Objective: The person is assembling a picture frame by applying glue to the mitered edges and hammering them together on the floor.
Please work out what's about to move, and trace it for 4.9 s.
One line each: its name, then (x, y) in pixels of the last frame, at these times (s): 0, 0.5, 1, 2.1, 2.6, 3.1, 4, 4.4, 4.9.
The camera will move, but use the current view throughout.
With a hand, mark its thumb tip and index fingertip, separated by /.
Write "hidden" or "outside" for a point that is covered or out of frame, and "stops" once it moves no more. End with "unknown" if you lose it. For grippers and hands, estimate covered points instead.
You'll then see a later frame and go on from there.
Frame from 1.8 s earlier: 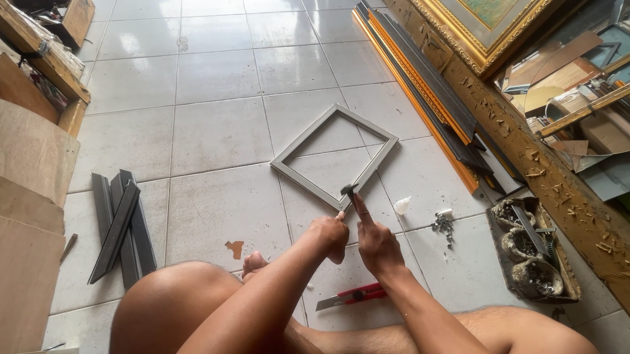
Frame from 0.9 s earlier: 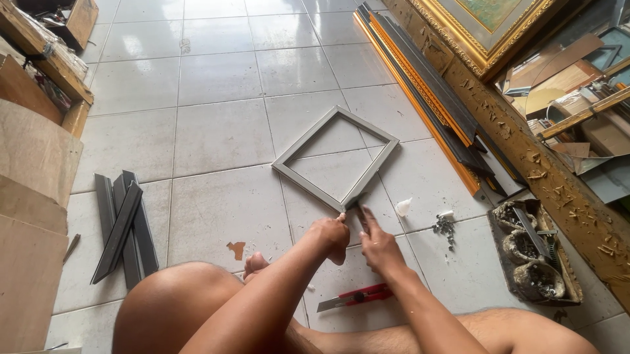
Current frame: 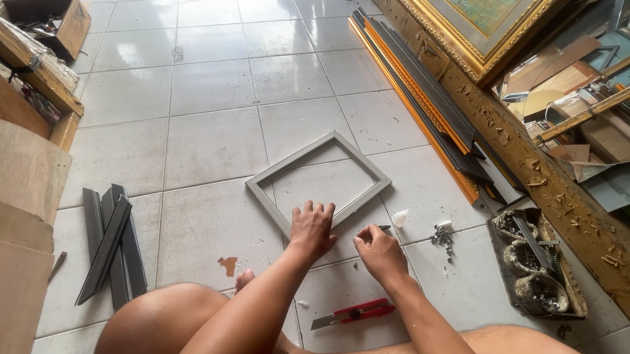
light grey picture frame: (318, 187) (317, 185) (323, 187) outside outside outside outside outside outside
left hand: (333, 238)/(330, 207) (308, 223)/(310, 209) (326, 223)/(319, 214) outside outside outside outside outside outside
right hand: (358, 241)/(359, 239) (376, 218)/(370, 221) (383, 210)/(376, 212) outside/(9, 198) outside outside outside outside outside

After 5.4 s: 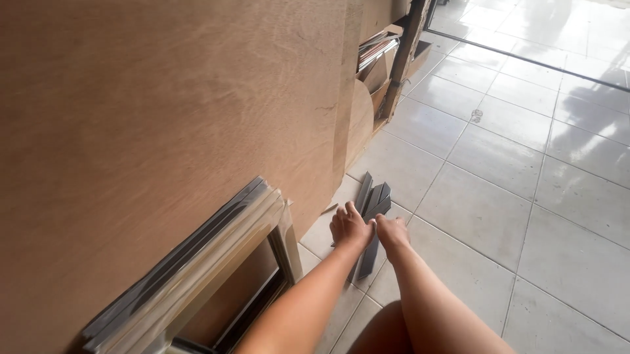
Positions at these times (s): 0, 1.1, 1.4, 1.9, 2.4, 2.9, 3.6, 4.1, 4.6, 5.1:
bunch of black moulding strips: (369, 221) (391, 237) (406, 232) (406, 231) (437, 236) (580, 345) outside outside outside outside
left hand: (373, 221)/(353, 206) (378, 218)/(368, 225) (392, 206)/(388, 215) (391, 227)/(378, 216) (419, 236)/(420, 231) (549, 351)/(623, 335) outside outside outside outside
right hand: (375, 216)/(395, 222) (386, 226)/(386, 235) (391, 230)/(391, 232) (386, 224)/(398, 236) (413, 228)/(419, 233) outside/(558, 339) outside outside outside outside

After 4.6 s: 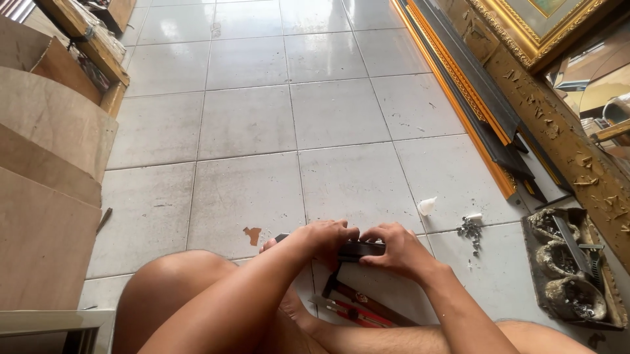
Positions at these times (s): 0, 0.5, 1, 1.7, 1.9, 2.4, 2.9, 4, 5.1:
long black moulding strip: hidden hidden hidden hidden hidden hidden (312, 191) (315, 177) (315, 178)
left hand: (328, 267)/(355, 238) (342, 267)/(341, 247) (351, 239)/(349, 236) (348, 253)/(355, 231) (343, 254)/(353, 229) (360, 223)/(352, 230) (315, 194)/(318, 190) (319, 178)/(315, 172) (360, 200)/(362, 189)
right hand: (363, 258)/(361, 239) (381, 268)/(380, 253) (376, 238)/(372, 237) (386, 259)/(378, 255) (383, 263)/(377, 250) (386, 255)/(394, 242) (375, 219)/(386, 185) (333, 210)/(327, 214) (393, 171)/(352, 183)

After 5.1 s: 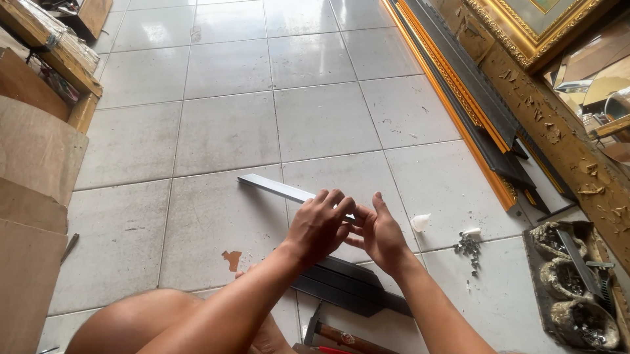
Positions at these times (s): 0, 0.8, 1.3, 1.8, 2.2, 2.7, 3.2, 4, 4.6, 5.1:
long black moulding strip: (298, 197) (299, 196) (300, 195) (299, 193) (301, 195) (307, 182) stops
short black moulding strip: hidden hidden hidden hidden hidden hidden hidden (330, 198) (323, 188) (328, 189)
left hand: (347, 222)/(348, 210) (354, 223)/(349, 223) (336, 205)/(331, 209) (326, 202)/(324, 205) (323, 204)/(323, 203) (325, 266)/(329, 253) (320, 272)/(329, 256) (348, 212)/(343, 224) (329, 199)/(330, 196) (334, 205)/(331, 188)
right hand: (380, 190)/(336, 204) (379, 194)/(341, 199) (370, 196)/(344, 198) (341, 221)/(344, 200) (355, 222)/(364, 234) (348, 235)/(362, 254) (352, 278)/(345, 262) (343, 233)/(341, 219) (345, 230)/(342, 214) (345, 243)/(350, 216)

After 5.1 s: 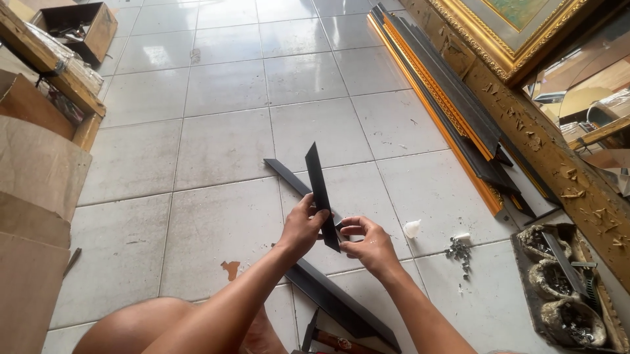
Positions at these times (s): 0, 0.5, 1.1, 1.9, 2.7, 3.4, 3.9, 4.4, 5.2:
long black moulding strip: (303, 191) (303, 191) (303, 191) (302, 198) (288, 211) (289, 212) (291, 218) (289, 223) (288, 223)
short black moulding strip: (322, 198) (328, 201) (324, 191) (380, 192) (368, 198) (365, 191) (359, 197) (362, 193) (352, 195)
left hand: (328, 213)/(325, 197) (333, 216)/(331, 200) (334, 205)/(329, 193) (333, 236)/(340, 224) (333, 241)/(338, 212) (327, 234)/(348, 224) (336, 237)/(336, 227) stops
right hand: (339, 248)/(343, 223) (338, 233)/(347, 217) (329, 240)/(334, 226) (379, 212)/(370, 222) (364, 228)/(371, 227) (360, 217)/(366, 218) (356, 225)/(361, 228) (363, 217)/(362, 223) (357, 225)/(357, 231)

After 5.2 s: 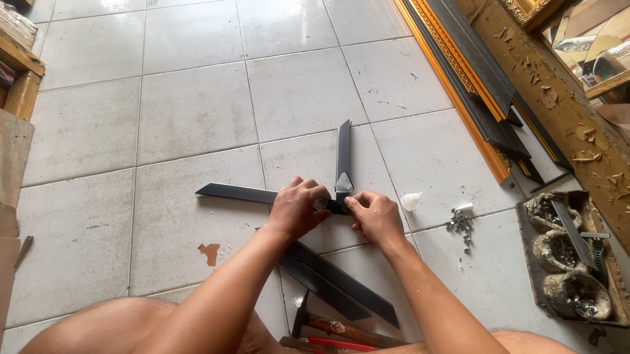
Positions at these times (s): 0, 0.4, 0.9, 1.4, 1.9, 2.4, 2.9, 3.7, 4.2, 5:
long black moulding strip: (272, 199) (271, 198) (270, 198) (271, 198) (271, 199) (271, 198) (270, 198) (267, 202) (266, 202) (254, 208)
short black moulding strip: (344, 166) (346, 165) (345, 165) (345, 166) (345, 166) (345, 166) (345, 167) (340, 166) (340, 167) (318, 155)
small white glue bottle: (411, 201) (411, 201) (411, 201) (411, 201) (411, 201) (411, 201) (411, 201) (411, 201) (413, 197) (351, 212)
left hand: (325, 213)/(327, 200) (326, 213)/(326, 201) (327, 213)/(331, 199) (327, 213)/(331, 199) (327, 213)/(331, 200) (326, 214)/(342, 208) (329, 214)/(345, 210) (329, 213)/(343, 207) (329, 214)/(342, 209) (322, 202)/(332, 192)
right hand: (349, 201)/(349, 207) (350, 198)/(351, 211) (347, 199)/(351, 213) (346, 197)/(351, 212) (347, 198)/(352, 213) (351, 210)/(350, 216) (350, 240)/(344, 225) (432, 217)/(430, 210) (403, 198)/(407, 190) (352, 218)/(357, 215)

